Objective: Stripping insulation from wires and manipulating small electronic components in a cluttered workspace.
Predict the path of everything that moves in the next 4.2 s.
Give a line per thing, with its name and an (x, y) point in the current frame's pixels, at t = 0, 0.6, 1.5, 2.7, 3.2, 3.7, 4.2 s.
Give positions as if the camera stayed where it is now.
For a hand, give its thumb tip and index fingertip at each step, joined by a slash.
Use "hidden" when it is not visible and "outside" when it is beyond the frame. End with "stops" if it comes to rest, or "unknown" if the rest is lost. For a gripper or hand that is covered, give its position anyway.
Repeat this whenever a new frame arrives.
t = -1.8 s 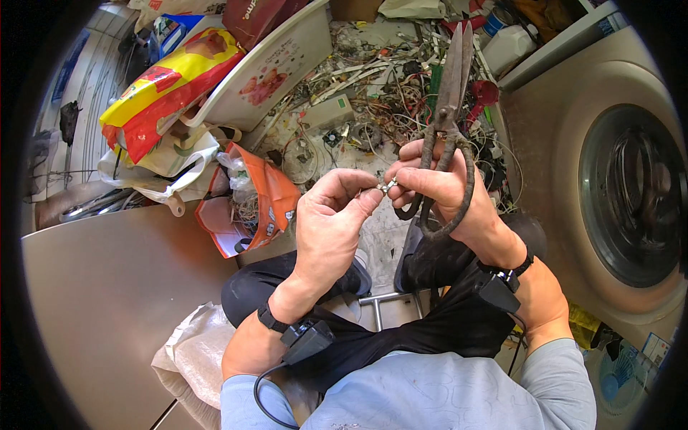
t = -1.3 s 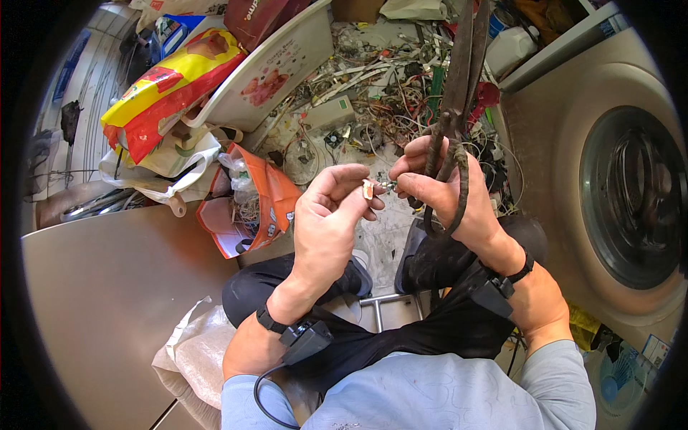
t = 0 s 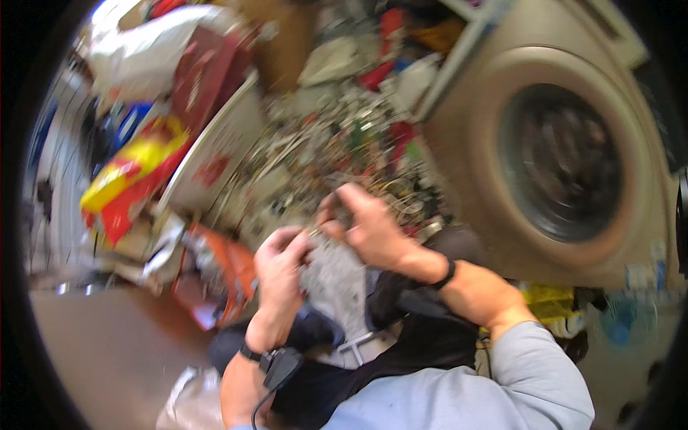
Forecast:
large dark metal shears: (342, 204) (646, 232) hidden (313, 241) (322, 287) (331, 286) (331, 286)
small metal and copper component: (315, 229) (579, 211) hidden hidden hidden hidden hidden
long dark grey creased strip: hidden hidden hidden (345, 214) (345, 214) (345, 214) (345, 199)
left hand: (307, 232)/(307, 230) (348, 218)/(346, 211) (323, 218)/(318, 214) (240, 216)/(233, 211) (251, 223)/(245, 217) (252, 230)/(248, 223) (257, 221)/(251, 217)
right hand: (326, 224)/(331, 206) (600, 226)/(615, 209) unknown

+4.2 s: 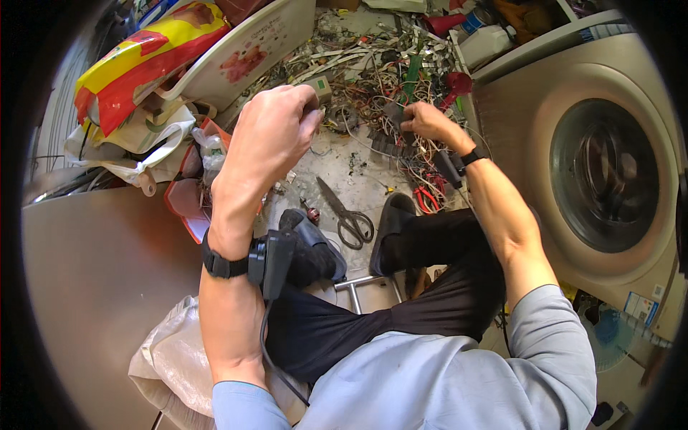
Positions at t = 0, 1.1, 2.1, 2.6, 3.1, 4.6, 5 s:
long dark grey creased strip: (390, 127) (273, 89) (268, 104) (365, 100) (359, 123) (359, 140) (337, 137)
left hand: (316, 114)/(307, 109) (159, 61)/(167, 53) (100, 119)/(107, 109) (380, 95)/(385, 91) (379, 123)/(365, 129) (366, 158)/(356, 148) (333, 119)/(325, 129)
right hand: (400, 128)/(404, 121) (383, 148)/(380, 142) (413, 129)/(409, 118) (384, 125)/(380, 112) (385, 135)/(388, 121) (371, 166)/(356, 151) (406, 159)/(405, 160)

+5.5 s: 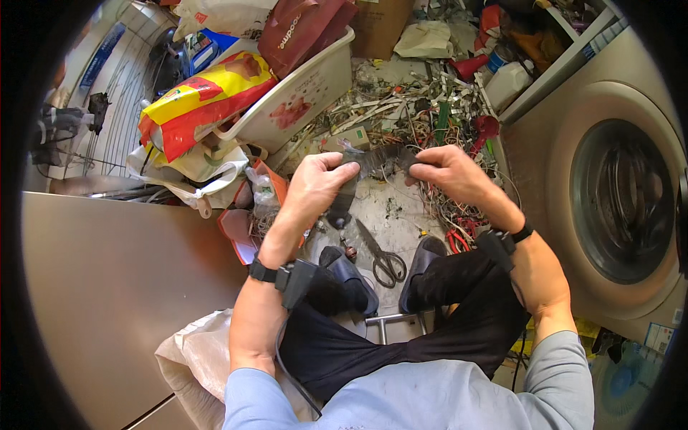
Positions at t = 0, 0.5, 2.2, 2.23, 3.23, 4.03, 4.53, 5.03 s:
long dark grey creased strip: (363, 166) (389, 159) (306, 181) (316, 175) (251, 198) (192, 180) (260, 63) hidden
left hand: (355, 167)/(344, 180) (399, 153)/(392, 160) (323, 179)/(317, 161) (322, 177)/(320, 165) (254, 162)/(264, 172) (197, 133)/(209, 148) (276, 26)/(275, 48) unknown
right hand: (411, 173)/(410, 177) (387, 178)/(399, 168) (367, 208)/(352, 161) (368, 205)/(355, 163) unknown

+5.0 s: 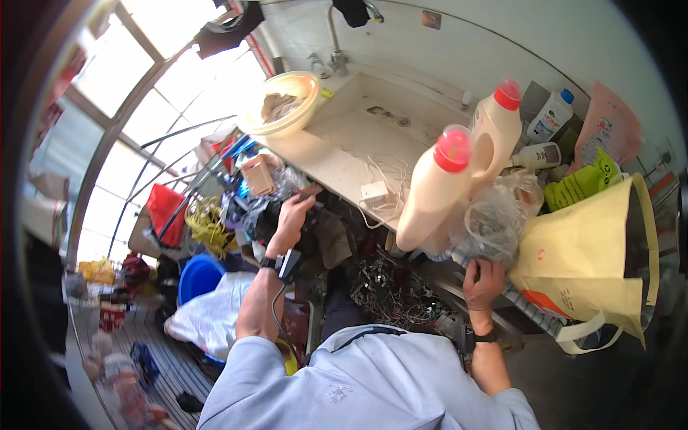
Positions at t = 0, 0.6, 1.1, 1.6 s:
long dark grey creased strip: (311, 204) (357, 155) (375, 133) (407, 127)
left hand: (314, 197)/(318, 196) (361, 146)/(360, 153) (378, 123)/(378, 125) (407, 132)/(416, 118)
right hand: (476, 261)/(478, 261) (484, 253)/(498, 247) (478, 248)/(496, 243) (478, 254)/(501, 251)

